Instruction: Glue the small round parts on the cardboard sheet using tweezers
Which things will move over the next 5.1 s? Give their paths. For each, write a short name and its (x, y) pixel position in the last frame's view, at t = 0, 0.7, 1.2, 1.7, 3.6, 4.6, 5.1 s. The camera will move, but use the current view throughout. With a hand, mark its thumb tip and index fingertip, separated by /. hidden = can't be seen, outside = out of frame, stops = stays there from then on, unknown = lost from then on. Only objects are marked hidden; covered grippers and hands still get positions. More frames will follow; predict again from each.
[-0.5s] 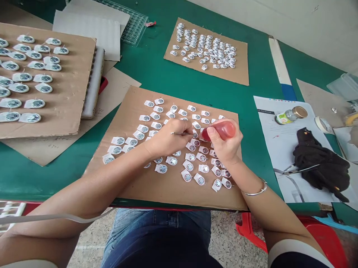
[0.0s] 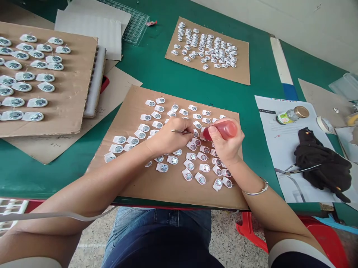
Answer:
red glue squeeze bottle: (221, 131) (218, 130) (252, 121) (259, 118) (255, 120) (250, 110) (228, 112)
thin metal tweezers with yellow end: (183, 132) (181, 131) (182, 133) (84, 91) (131, 175) (167, 128) (173, 151)
left hand: (189, 134)/(193, 138) (190, 134)/(192, 138) (193, 134)/(194, 138) (125, 96)/(119, 95) (156, 169)/(153, 166) (181, 131)/(184, 131) (182, 146)/(179, 154)
right hand: (209, 128)/(217, 126) (207, 128)/(215, 124) (260, 110)/(247, 116) (275, 108)/(261, 114) (268, 112)/(256, 117) (273, 95)/(245, 103) (227, 101)/(222, 108)

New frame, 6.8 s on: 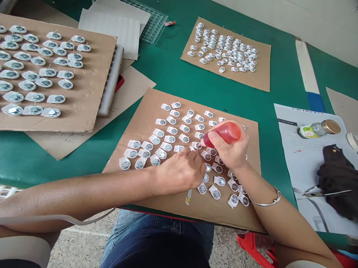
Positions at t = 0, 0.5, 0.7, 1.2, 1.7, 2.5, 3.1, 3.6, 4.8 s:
red glue squeeze bottle: (223, 135) (223, 134) (224, 133) (227, 135) (234, 139) (230, 139) (229, 143) (230, 142) (226, 143)
thin metal tweezers with yellow end: (191, 185) (191, 184) (191, 183) (186, 167) (183, 158) (183, 158) (182, 155) (181, 153) (181, 152)
left hand: (198, 164)/(195, 168) (197, 164)/(195, 167) (196, 163)/(194, 167) (189, 159)/(189, 163) (193, 154)/(191, 161) (194, 154)/(193, 161) (195, 153)/(197, 158) (194, 152)/(197, 156) (192, 151)/(195, 154)
right hand: (208, 134)/(215, 130) (209, 132)/(216, 129) (211, 130)/(218, 128) (210, 135)/(221, 130) (217, 136)/(226, 132) (213, 138)/(224, 133) (213, 141)/(223, 136) (214, 142)/(223, 135) (210, 141)/(220, 136)

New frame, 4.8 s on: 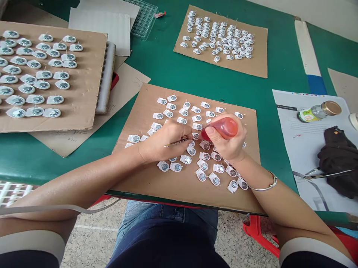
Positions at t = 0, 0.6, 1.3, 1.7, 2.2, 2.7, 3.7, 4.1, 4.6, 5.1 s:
red glue squeeze bottle: (220, 130) (220, 130) (323, 110) (335, 126) (336, 124) (303, 112) (276, 117) (264, 117) (214, 128) (211, 129)
thin metal tweezers with yellow end: (178, 142) (178, 142) (171, 136) (179, 155) (168, 138) (171, 150) (170, 152) (172, 154) (178, 178) (179, 179)
left hand: (189, 141)/(192, 144) (189, 141)/(192, 144) (194, 143)/(195, 144) (196, 157)/(200, 153) (187, 140)/(188, 136) (183, 150)/(187, 152) (185, 149)/(187, 150) (186, 150)/(187, 154) (185, 161)/(184, 164) (186, 161)/(185, 163)
right hand: (205, 129)/(214, 123) (205, 130)/(214, 123) outside/(321, 105) outside/(340, 122) outside/(335, 120) (350, 89)/(293, 102) (298, 101)/(267, 111) (272, 103)/(251, 114) (198, 126)/(206, 126) (196, 127)/(203, 126)

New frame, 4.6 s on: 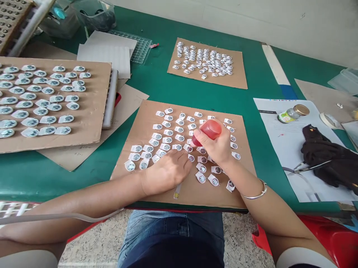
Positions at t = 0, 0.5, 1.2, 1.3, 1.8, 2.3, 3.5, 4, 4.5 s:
red glue squeeze bottle: (207, 132) (205, 134) (205, 133) (205, 132) (206, 131) (208, 133) (210, 136) (209, 138) (209, 140)
thin metal tweezers with yellow end: (180, 181) (181, 182) (181, 182) (181, 182) (181, 181) (177, 170) (171, 155) stops
left hand: (186, 164)/(185, 168) (186, 165)/(186, 167) (186, 165)/(186, 168) (186, 165)/(185, 168) (185, 165)/(185, 168) (180, 162)/(182, 165) (183, 155)/(186, 157) stops
right hand: (193, 132)/(201, 131) (192, 133)/(198, 132) (193, 132)/(199, 132) (193, 131)/(199, 131) (195, 130)/(202, 130) (196, 132)/(204, 131) (198, 135)/(205, 133) (195, 139)/(204, 135) (196, 139)/(204, 136)

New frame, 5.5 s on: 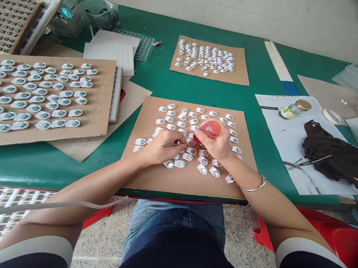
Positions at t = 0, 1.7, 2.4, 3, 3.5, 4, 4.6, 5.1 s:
red glue squeeze bottle: (208, 132) (218, 132) (210, 135) (210, 135) (211, 134) (213, 134) (213, 137) (217, 139)
thin metal tweezers with yellow end: (173, 145) (181, 180) (183, 184) (183, 184) (183, 182) (178, 172) (175, 161) (171, 153)
left hand: (185, 145)/(188, 148) (187, 166)/(185, 170) (190, 168)/(188, 170) (187, 168)/(186, 173) (186, 167)/(186, 172) (185, 162)/(184, 167) (187, 157)/(188, 163) (185, 153)/(188, 156)
right hand: (195, 133)/(202, 128) (207, 131)/(210, 130) (197, 135)/(204, 132) (198, 134)/(203, 132) (199, 132)/(206, 131) (200, 134)/(208, 131) (199, 140)/(208, 135) (202, 139)/(210, 136)

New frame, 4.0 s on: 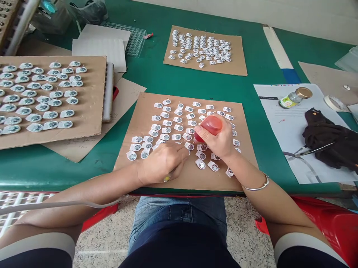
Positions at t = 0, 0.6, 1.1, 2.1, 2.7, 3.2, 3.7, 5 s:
red glue squeeze bottle: (209, 128) (209, 131) (213, 132) (209, 135) (209, 136) (207, 136) (207, 137) hidden
thin metal tweezers with yellow end: (175, 168) (171, 157) (167, 150) (166, 146) (166, 145) (166, 144) (167, 144) (94, 129)
left hand: (182, 158)/(181, 163) (183, 153)/(185, 158) (182, 149)/(185, 151) (182, 149)/(185, 151) (183, 148)/(184, 150) (183, 148)/(184, 151) (184, 148)/(184, 150) (123, 125)/(117, 123)
right hand: (195, 129)/(203, 125) (195, 135)/(203, 130) (197, 134)/(205, 130) (195, 138)/(202, 132) (194, 138)/(202, 133) stops

